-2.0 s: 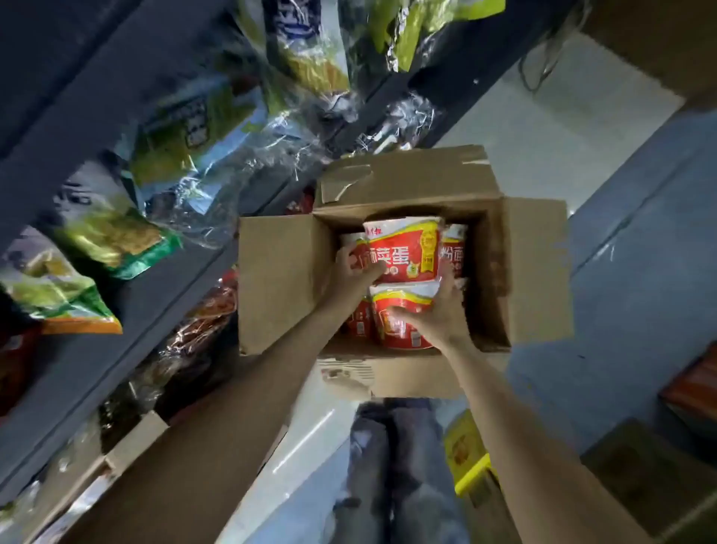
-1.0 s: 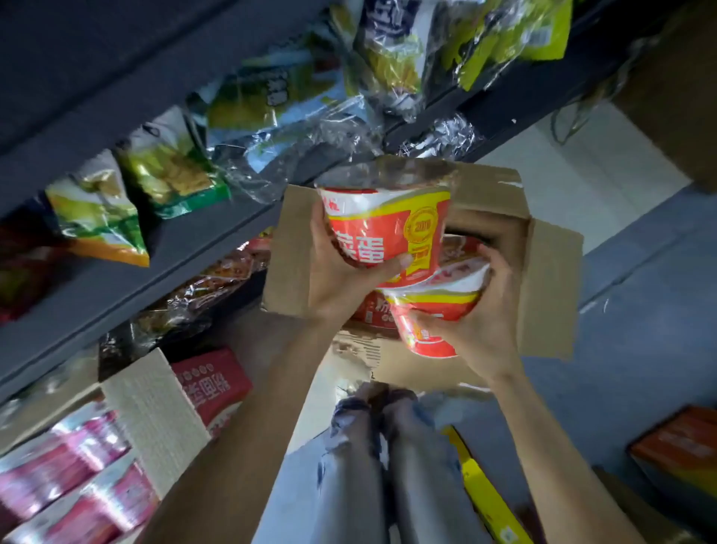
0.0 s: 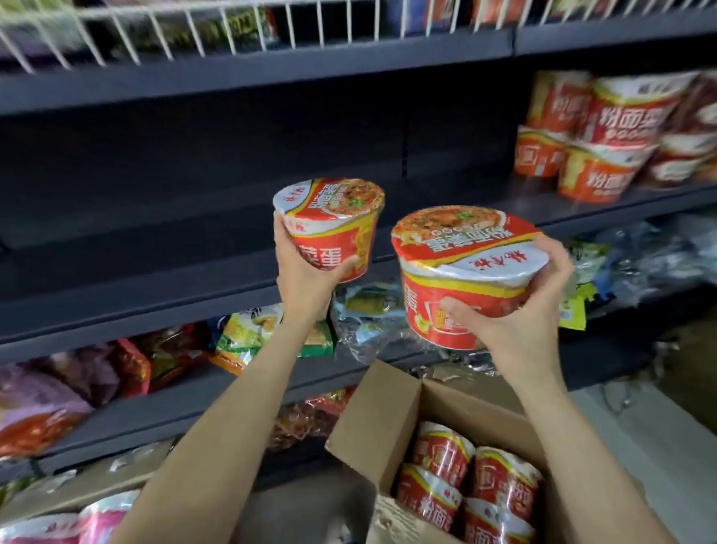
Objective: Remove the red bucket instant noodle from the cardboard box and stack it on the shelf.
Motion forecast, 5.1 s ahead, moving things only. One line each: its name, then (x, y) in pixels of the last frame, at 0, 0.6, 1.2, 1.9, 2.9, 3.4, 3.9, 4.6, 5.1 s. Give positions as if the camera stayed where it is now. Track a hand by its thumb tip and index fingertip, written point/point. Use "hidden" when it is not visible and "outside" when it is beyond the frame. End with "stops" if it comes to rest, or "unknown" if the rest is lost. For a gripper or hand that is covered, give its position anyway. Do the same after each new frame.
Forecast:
red instant noodle bucket: (330, 227) (379, 225) (375, 192) (373, 184) stops
red instant noodle bucket: (467, 275) (393, 141) (385, 130) hidden hidden hidden hidden hidden (383, 131)
red instant noodle bucket: (443, 452) (443, 452) (443, 452) (443, 452) (445, 446) (441, 447) (451, 448) (457, 429) (415, 392)
red instant noodle bucket: (505, 480) (505, 480) (505, 480) (505, 480) (504, 466) (501, 455) (520, 466) (525, 443) (550, 349)
left hand: (363, 254)/(282, 209) (395, 236)/(340, 195) (380, 202)/(351, 171) (417, 332)/(418, 318) (452, 480)/(442, 445) (449, 501)/(430, 454) (461, 457)/(430, 413) (471, 449)/(437, 387) (432, 434)/(394, 333)
right hand: (444, 305)/(525, 237) (367, 144)/(456, 98) (392, 170)/(404, 133) (460, 338)/(455, 327) (482, 467)/(544, 465) (481, 457)/(541, 454) (500, 468)/(563, 472) (518, 442)/(542, 456) (546, 370)/(574, 350)

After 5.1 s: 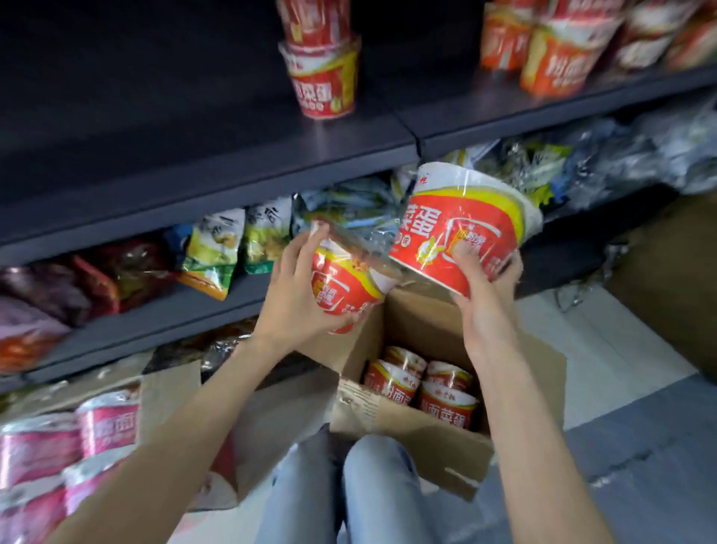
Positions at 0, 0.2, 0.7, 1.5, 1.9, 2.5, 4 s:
red instant noodle bucket: (347, 280) (314, 202) (336, 112) (367, 93) (370, 89) hidden hidden
red instant noodle bucket: (463, 228) (421, 123) outside (371, 5) (369, 1) hidden hidden
red instant noodle bucket: (391, 384) (391, 384) (391, 384) (391, 384) (391, 384) (391, 384) (409, 340)
red instant noodle bucket: (448, 406) (448, 406) (448, 406) (448, 406) (448, 406) (448, 406) (438, 395)
left hand: (362, 314)/(324, 226) (350, 247)/(277, 156) (372, 126)/(294, 69) (322, 48)/(306, 43) (303, 95)/(305, 80) (365, 336)/(353, 305) (409, 368)/(389, 319)
right hand: (452, 243)/(494, 233) (402, 151)/(482, 131) (315, 23)/outside (359, 92)/(412, 35) (380, 116)/(412, 74) (402, 351)/(409, 328) (434, 369)/(449, 364)

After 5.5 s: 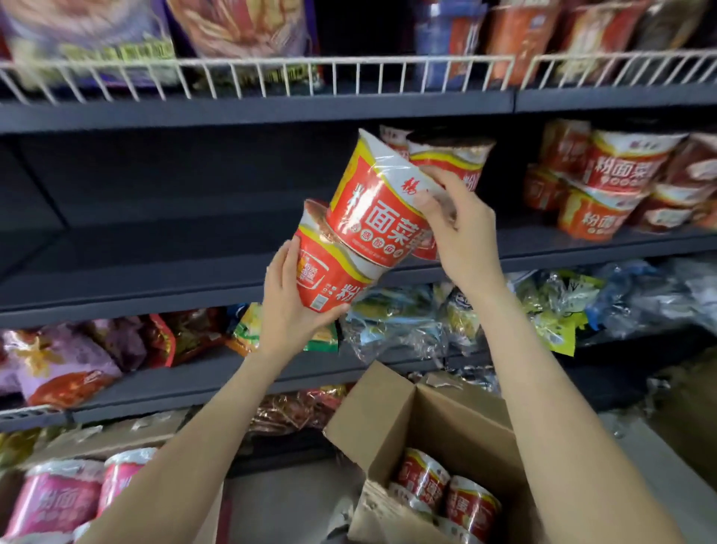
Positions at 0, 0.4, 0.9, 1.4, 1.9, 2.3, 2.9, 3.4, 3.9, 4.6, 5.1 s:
red instant noodle bucket: (332, 266) (347, 242) (341, 228) (348, 208) (354, 209) stops
red instant noodle bucket: (379, 202) (355, 181) (345, 179) (347, 160) hidden hidden hidden hidden hidden (345, 159) (345, 159)
red instant noodle bucket: (409, 500) (409, 500) (409, 500) (409, 500) (409, 500) (409, 500) (400, 507) (415, 479) (410, 397) (300, 225) (287, 202)
left hand: (355, 302)/(298, 237) (370, 265)/(309, 212) (342, 229)/(312, 207) (339, 213)/(327, 191) (360, 335)/(366, 329) (399, 426)/(380, 392) (390, 425)/(384, 397) (397, 427)/(383, 402) (422, 416)/(381, 359) (323, 242)/(259, 211) (296, 212)/(273, 197)
right hand: (420, 190)/(419, 169) (368, 174)/(374, 155) (340, 238)/(335, 222) (350, 215)/(335, 189) (408, 359)/(402, 345) (419, 466)/(424, 442) (407, 488)/(410, 484) (429, 462)/(428, 460) (430, 376)/(430, 364) (317, 228)/(335, 204) (313, 223)/(319, 203)

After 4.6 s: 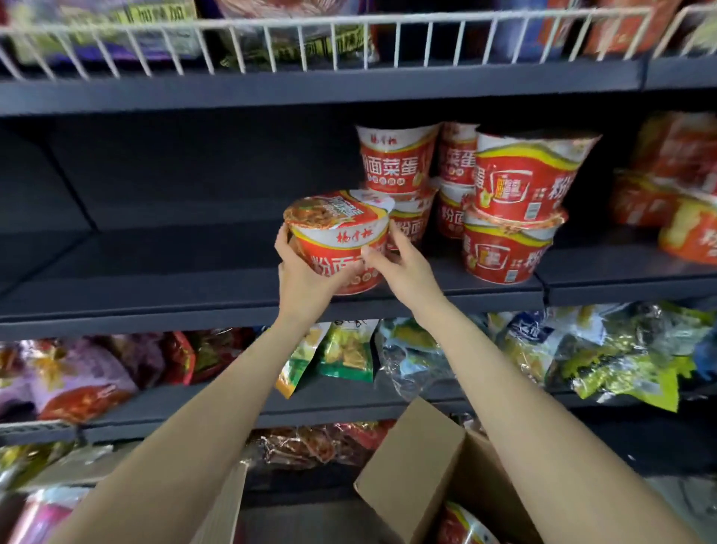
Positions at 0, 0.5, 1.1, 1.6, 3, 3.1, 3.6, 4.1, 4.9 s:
red instant noodle bucket: (341, 240) (323, 212) hidden hidden (311, 220) stops
red instant noodle bucket: (465, 527) (465, 527) (465, 527) (456, 526) (354, 319) (329, 277) (313, 166) stops
red instant noodle bucket: (463, 527) (463, 527) (463, 527) (463, 527) (463, 527) (463, 527) hidden hidden outside
left hand: (368, 262)/(291, 222) (333, 224)/(308, 206) (446, 477)/(440, 443) (435, 495)/(430, 455) (380, 362)/(306, 282) (362, 313)/(280, 242) (333, 199)/(278, 157) (319, 240)/(319, 211) (444, 501)/(443, 456)
right hand: (361, 244)/(382, 214) (352, 237)/(360, 213) (484, 490)/(485, 478) outside/(462, 509) (398, 401)/(426, 305) (368, 332)/(395, 255) (329, 205)/(353, 149) (363, 243)/(359, 217) outside

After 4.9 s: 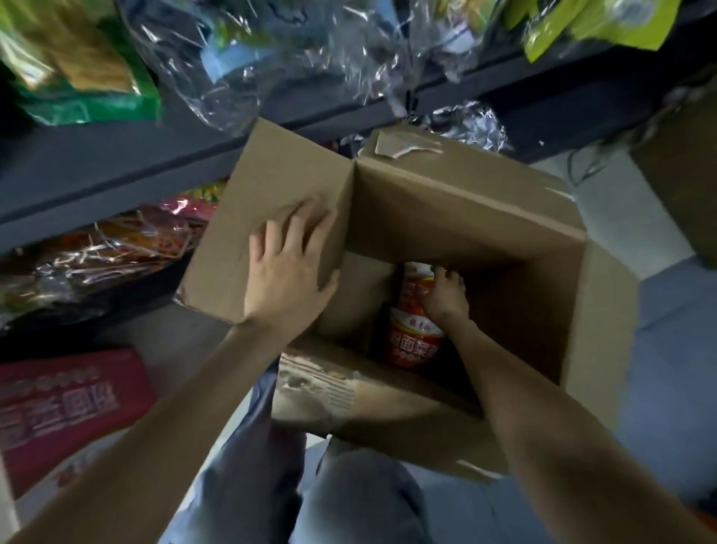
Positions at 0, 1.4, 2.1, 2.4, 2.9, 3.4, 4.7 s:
red instant noodle bucket: (421, 287) (425, 297) (421, 297) (414, 293) (397, 256) hidden hidden
left hand: (333, 271)/(324, 213) (322, 262)/(329, 208) (324, 261)/(331, 208) (327, 261)/(332, 209) (424, 333)/(360, 224) unknown
right hand: (414, 289)/(434, 269) (447, 279)/(448, 283) (438, 276)/(437, 272) (433, 268)/(433, 264) (527, 184)/(501, 169) unknown

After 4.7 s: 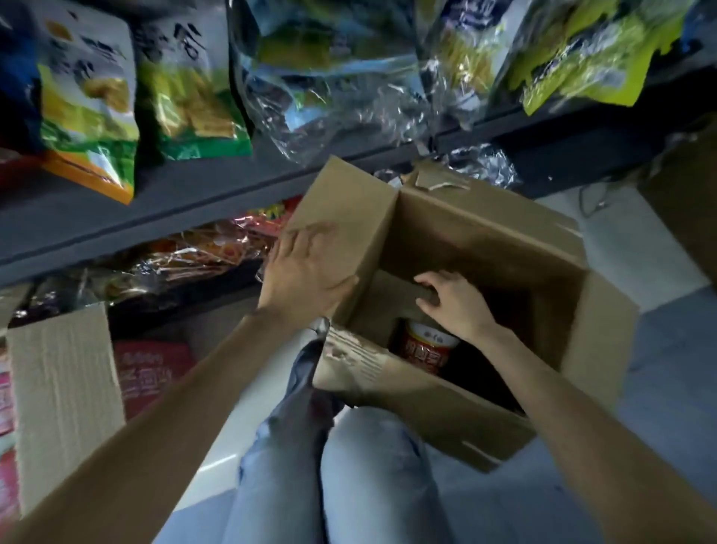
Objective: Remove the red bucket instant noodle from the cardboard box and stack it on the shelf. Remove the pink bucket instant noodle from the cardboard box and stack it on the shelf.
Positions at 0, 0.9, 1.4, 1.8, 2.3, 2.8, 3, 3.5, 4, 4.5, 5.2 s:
red instant noodle bucket: (428, 345) (406, 320) (396, 317) (404, 305) (422, 304) (511, 285) (496, 187) hidden hidden hidden hidden
left hand: (355, 276)/(331, 234) (356, 271)/(333, 233) (356, 269)/(334, 233) (357, 270)/(334, 234) (357, 275)/(335, 236) (409, 235)/(428, 250) (351, 222)/(357, 188) unknown
right hand: (418, 298)/(417, 276) (405, 348)/(408, 301) (398, 348)/(376, 327) (377, 325)/(387, 297) (398, 319)/(412, 282) (467, 375)/(445, 240) (560, 351)/(663, 79) unknown

